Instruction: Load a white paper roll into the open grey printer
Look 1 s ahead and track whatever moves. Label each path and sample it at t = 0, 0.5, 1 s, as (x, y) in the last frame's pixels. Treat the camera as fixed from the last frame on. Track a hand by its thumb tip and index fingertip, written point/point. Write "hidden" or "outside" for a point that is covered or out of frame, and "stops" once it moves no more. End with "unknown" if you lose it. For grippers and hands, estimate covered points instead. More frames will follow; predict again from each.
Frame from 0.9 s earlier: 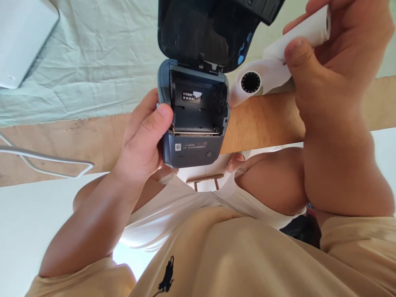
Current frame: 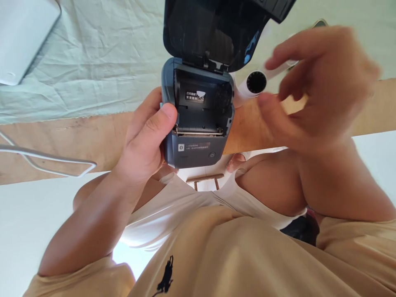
short white paper roll with wide black core: (251, 87) (247, 100) (250, 92)
left hand: (175, 93)/(205, 98) (173, 92)/(198, 96) (158, 89)/(202, 104)
right hand: (262, 96)/(258, 69) (236, 110)/(232, 97) (242, 112)/(231, 82)

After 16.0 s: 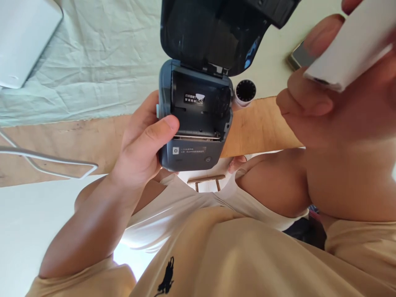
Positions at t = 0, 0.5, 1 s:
long white paper roll with narrow core: (354, 43) (281, 51) (271, 58)
right hand: outside/(294, 43) (266, 82)/(274, 31) unknown

